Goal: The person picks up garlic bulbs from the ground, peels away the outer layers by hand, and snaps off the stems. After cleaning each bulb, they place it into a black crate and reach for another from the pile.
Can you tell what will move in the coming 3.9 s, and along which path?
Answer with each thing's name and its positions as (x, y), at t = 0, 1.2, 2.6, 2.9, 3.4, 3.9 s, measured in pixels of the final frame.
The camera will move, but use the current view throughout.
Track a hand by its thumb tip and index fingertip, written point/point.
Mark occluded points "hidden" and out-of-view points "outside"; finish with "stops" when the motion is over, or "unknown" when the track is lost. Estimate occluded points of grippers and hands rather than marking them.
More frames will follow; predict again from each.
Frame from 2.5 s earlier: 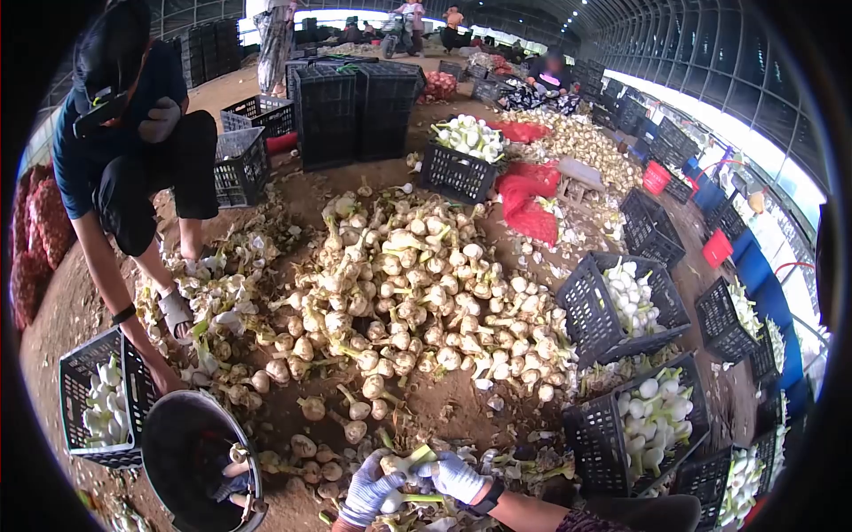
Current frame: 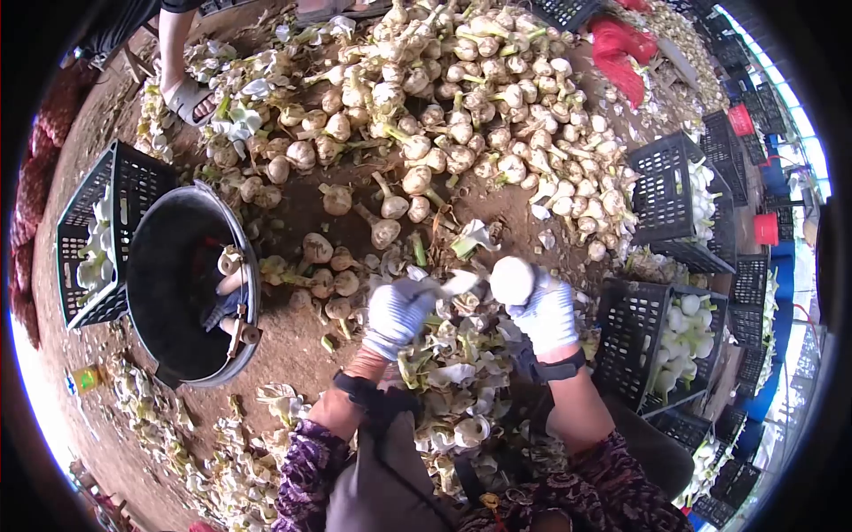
garlic bulb with long stem: hidden hidden (403, 292) (401, 288) (404, 283) (398, 272)
left hand: (429, 295)/(437, 292) (448, 340)/(440, 316) (415, 313)/(399, 277) (395, 295)/(396, 274) (405, 289)/(405, 273) (399, 282)/(397, 259)
right hand: (534, 264)/(517, 259) (706, 332)/(704, 314) (422, 279)/(417, 274) (433, 289)/(434, 285) (442, 287)/(432, 273) (441, 277)/(433, 272)

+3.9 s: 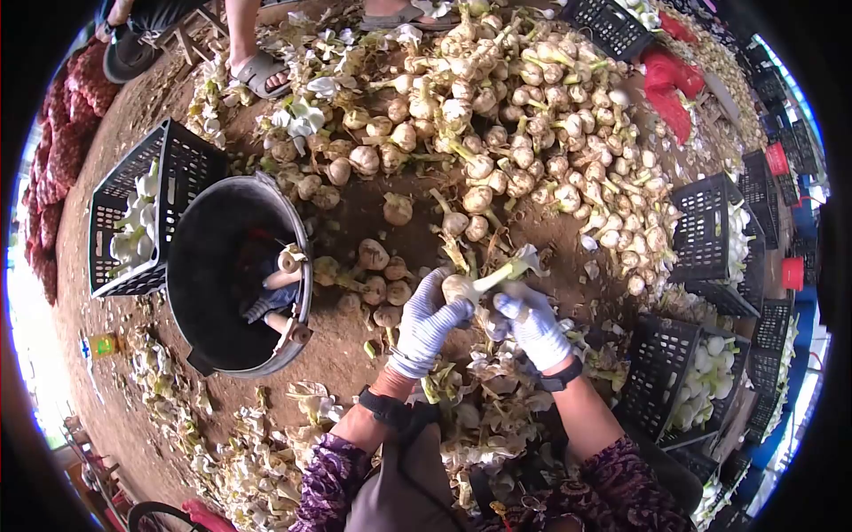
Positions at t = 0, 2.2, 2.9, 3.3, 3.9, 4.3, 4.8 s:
garlic bulb with long stem: (459, 290) (508, 308) (459, 330) (448, 383) (444, 342) stops
garlic bulb with thin stem: (398, 293) (398, 293) (398, 293) (398, 293) (450, 305) stops
left hand: (463, 300)/(460, 277) (480, 318)/(487, 325) (449, 300)/(463, 292) (466, 369)/(474, 362) (456, 329)/(436, 292) (457, 326)/(444, 291) (456, 320)/(455, 306)
right hand: (501, 299)/(491, 293) (521, 307)/(512, 291) (518, 306)/(498, 295) (397, 291)/(387, 275) (476, 288)/(470, 289) (469, 297)/(460, 289) (478, 308)/(471, 277)

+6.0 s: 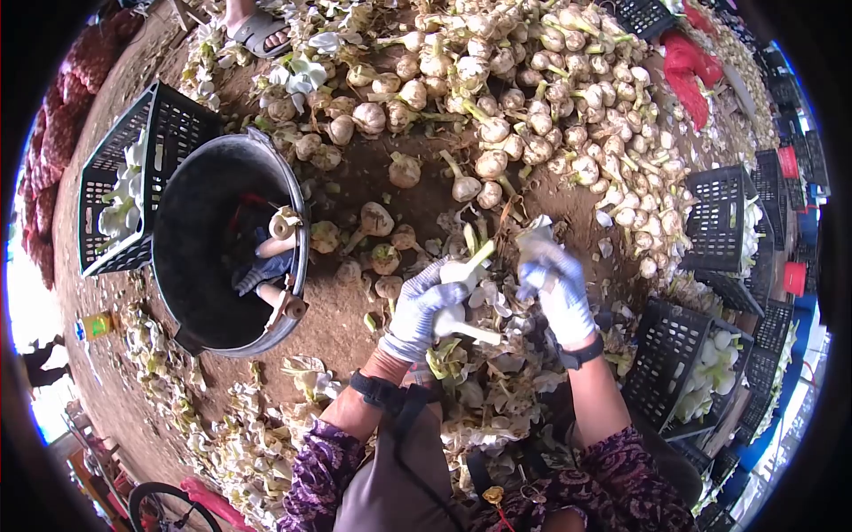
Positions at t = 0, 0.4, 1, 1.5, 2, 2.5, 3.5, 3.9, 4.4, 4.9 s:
garlic bulb with long stem: (450, 319) (457, 321) (462, 321) (461, 320) (480, 317) (487, 359) (477, 334) (472, 322) (484, 326) (486, 323)
garlic bulb with thin stem: (457, 275) (485, 304) (504, 272) (496, 284) (523, 280) (774, 248) hidden hidden hidden hidden
garlic bulb with green stem: (383, 258) (383, 258) (383, 258) (383, 258) (383, 258) (383, 258) (454, 284) (467, 281) (484, 280) (490, 276)
left hand: (460, 290)/(467, 265) (462, 286)/(468, 292) (485, 292)/(487, 285) (481, 288)/(484, 288) (493, 293)/(498, 293) (505, 343)/(517, 330) (464, 307)/(451, 260) (478, 295)/(471, 267) (499, 294)/(494, 267) (506, 295)/(496, 266)
right hand: (517, 275)/(514, 248) (511, 280)/(503, 273) (524, 284)/(525, 269) (520, 297)/(518, 288) (540, 287)/(546, 276) (742, 262)/(743, 247) (486, 263)/(477, 278) (501, 278)/(498, 270) (514, 284)/(505, 268) (530, 274)/(523, 269)

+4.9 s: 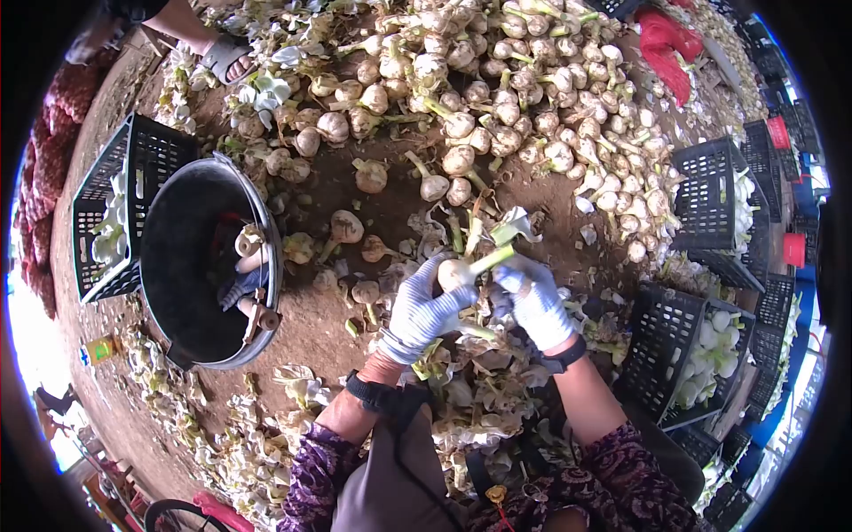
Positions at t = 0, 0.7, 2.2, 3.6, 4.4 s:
garlic bulb with long stem: (454, 323) hidden (452, 344) hidden hidden
garlic bulb with green stem: (454, 275) (506, 266) (767, 233) hidden hidden
large garlic bulb: (346, 226) (346, 226) (346, 226) (611, 401) hidden
left hand: (471, 293)/(462, 264) (481, 333)/(484, 325) (468, 320)/(475, 314) (625, 507)/(664, 427) outside
right hand: (499, 270)/(493, 265) (535, 246)/(528, 244) (683, 216)/(672, 195) (684, 409)/(672, 375) (622, 485)/(591, 468)

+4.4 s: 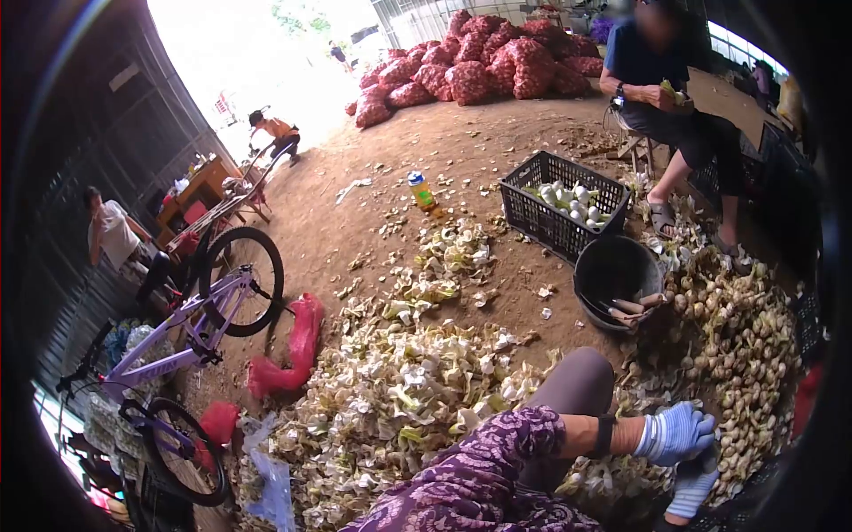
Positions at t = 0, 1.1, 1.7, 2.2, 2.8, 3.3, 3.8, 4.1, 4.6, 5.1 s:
garlic bulb with long stem: hidden (684, 447) (691, 448) (684, 462) (676, 478) (687, 446) hidden hidden hidden hidden
large garlic bulb: hidden (709, 443) (717, 466) (709, 467) (718, 466) (696, 484) hidden hidden hidden hidden
small brownish garlic bulb: (652, 358) (652, 358) (652, 358) (652, 358) (652, 358) hidden hidden hidden hidden (657, 409)
left hand: (683, 457)/(703, 435) (711, 437)/(712, 443) (717, 436)/(712, 444) (679, 492)/(684, 495) (700, 477)/(695, 481) (709, 422)/(707, 429) (700, 467)/(696, 472) (668, 480)/(665, 474) (666, 430)/(668, 421) (660, 425)/(669, 413)
right hand: (712, 451)/(707, 433) (714, 449)/(720, 441) (734, 471)/(732, 461) (724, 471)/(723, 467) (730, 475)/(725, 476) (707, 486)/(718, 473) unknown

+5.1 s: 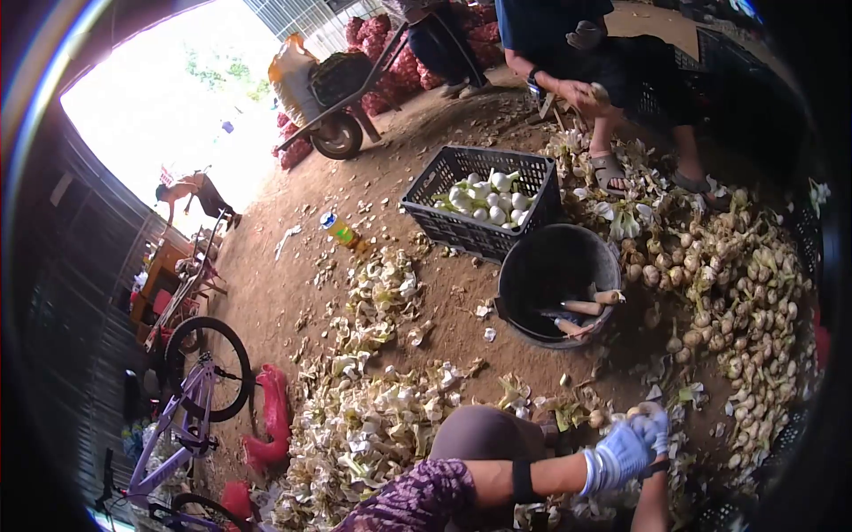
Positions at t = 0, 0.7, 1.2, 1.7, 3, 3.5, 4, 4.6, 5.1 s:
small brownish garlic bulb: (644, 412) (685, 488) (674, 494) (687, 478) (678, 493) (676, 497) (685, 480) (625, 502) (634, 432)
yellowish garlic bulb: (622, 359) (622, 359) (622, 359) (622, 359) (622, 359) (622, 359) (622, 359) (622, 359) (610, 341)
left hand: (630, 467)/(642, 450) (672, 500)/(693, 467) (662, 497)/(687, 486) (683, 484)/(691, 468) (672, 493)/(683, 490) (669, 481)/(674, 483) (609, 518)/(614, 514) (639, 494)/(645, 492) (639, 452)/(649, 443)
right hand: (637, 416)/(636, 411) (701, 501)/(679, 502) (686, 489)/(695, 471) (683, 492)/(706, 468) (684, 481)/(684, 474) (683, 480)/(682, 476) (701, 471)/(696, 467) (655, 436)/(651, 429) (601, 354)/(606, 342)

